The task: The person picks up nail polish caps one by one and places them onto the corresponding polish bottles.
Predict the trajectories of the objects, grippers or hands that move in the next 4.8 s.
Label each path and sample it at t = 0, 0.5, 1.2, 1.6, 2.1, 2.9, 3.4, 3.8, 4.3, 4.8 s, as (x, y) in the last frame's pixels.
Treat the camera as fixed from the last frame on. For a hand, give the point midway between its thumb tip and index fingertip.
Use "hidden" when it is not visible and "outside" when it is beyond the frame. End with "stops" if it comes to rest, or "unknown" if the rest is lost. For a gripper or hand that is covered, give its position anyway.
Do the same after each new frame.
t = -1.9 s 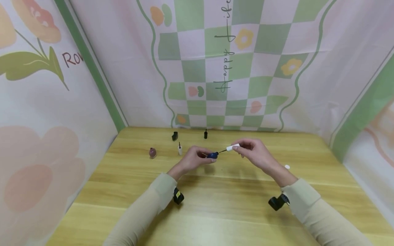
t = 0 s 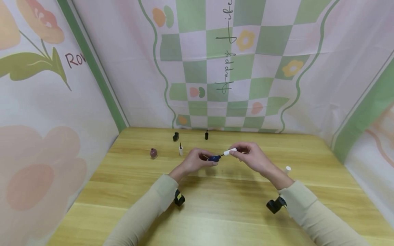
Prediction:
white brush cap for blue polish: (230, 152) (228, 153) (226, 154) (224, 155) (223, 156) (224, 159) stops
right hand: (237, 151) (236, 153) (234, 154) (232, 155) (234, 154) (234, 159) (234, 160) stops

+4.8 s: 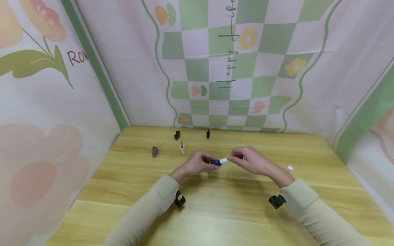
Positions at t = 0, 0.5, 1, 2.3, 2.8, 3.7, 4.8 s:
dark blue nail polish bottle: (215, 163) (216, 162) (216, 163) (226, 158) (231, 154) (240, 137) (242, 140)
white brush cap for blue polish: (225, 160) (225, 160) (225, 160) (228, 152) (233, 147) (242, 130) (243, 133)
left hand: (228, 166) (228, 166) (228, 166) (236, 161) (242, 155) (250, 138) (250, 141)
right hand: (238, 161) (237, 162) (238, 162) (236, 151) (242, 146) (252, 130) (253, 133)

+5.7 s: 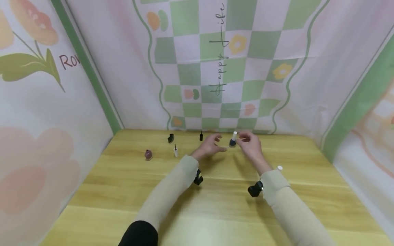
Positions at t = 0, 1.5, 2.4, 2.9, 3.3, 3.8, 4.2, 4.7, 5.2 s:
plum nail polish bottle: (148, 154) (148, 154) (148, 154) (148, 154) (148, 154) (148, 154) (148, 154) (148, 154) (156, 151)
left hand: (232, 143) (195, 166) (159, 167) (153, 155) (155, 154) (157, 153) (158, 153) (158, 154) (168, 152)
right hand: (246, 138) (220, 150) (199, 149) (191, 149) (186, 149) (184, 151) (183, 151) (182, 151) (189, 153)

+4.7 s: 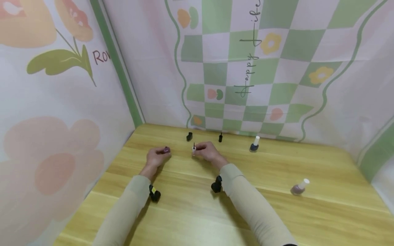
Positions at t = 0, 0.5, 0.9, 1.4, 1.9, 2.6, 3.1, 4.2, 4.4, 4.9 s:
plum nail polish bottle: (167, 150) (175, 149) (184, 152) (193, 156) (201, 159) (201, 160) (202, 162) stops
white brush cap for plum polish: (194, 152) (201, 154) (208, 156) (217, 158) (224, 156) (227, 155) (225, 154) (222, 157) stops
left hand: (177, 152) (187, 151) (196, 154) (205, 159) (213, 162) (214, 164) (215, 164) (216, 167) stops
right hand: (201, 151) (208, 154) (215, 157) (223, 160) (230, 156) (234, 154) (233, 155) (230, 157) (229, 158) (226, 159)

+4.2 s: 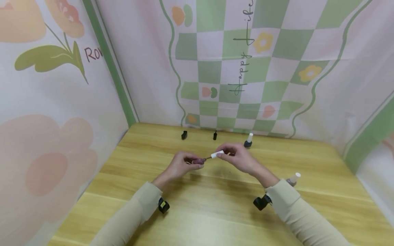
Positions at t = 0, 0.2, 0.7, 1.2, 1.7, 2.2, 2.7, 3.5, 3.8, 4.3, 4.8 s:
white brush cap for plum polish: (217, 154) (216, 154) (215, 155) (215, 156) (213, 157) (211, 158) (211, 160) (211, 161) stops
right hand: (225, 154) (224, 154) (222, 156) (221, 156) (220, 157) (219, 158) (223, 159) (223, 161) (224, 162) stops

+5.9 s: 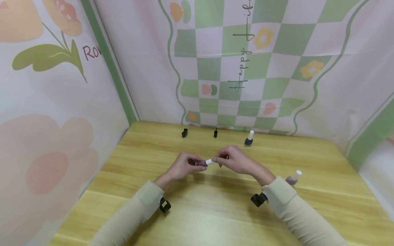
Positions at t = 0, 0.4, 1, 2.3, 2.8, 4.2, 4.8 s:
plum nail polish bottle: (201, 163) (202, 164) (200, 163) (200, 161) (194, 159) (167, 152) (165, 155)
white brush cap for plum polish: (210, 161) (212, 161) (207, 160) (201, 153) (194, 151) (167, 145) (163, 148)
left hand: (214, 167) (215, 167) (213, 166) (211, 161) (205, 159) (177, 152) (175, 154)
right hand: (221, 162) (222, 163) (218, 159) (209, 154) (203, 152) (176, 145) (174, 148)

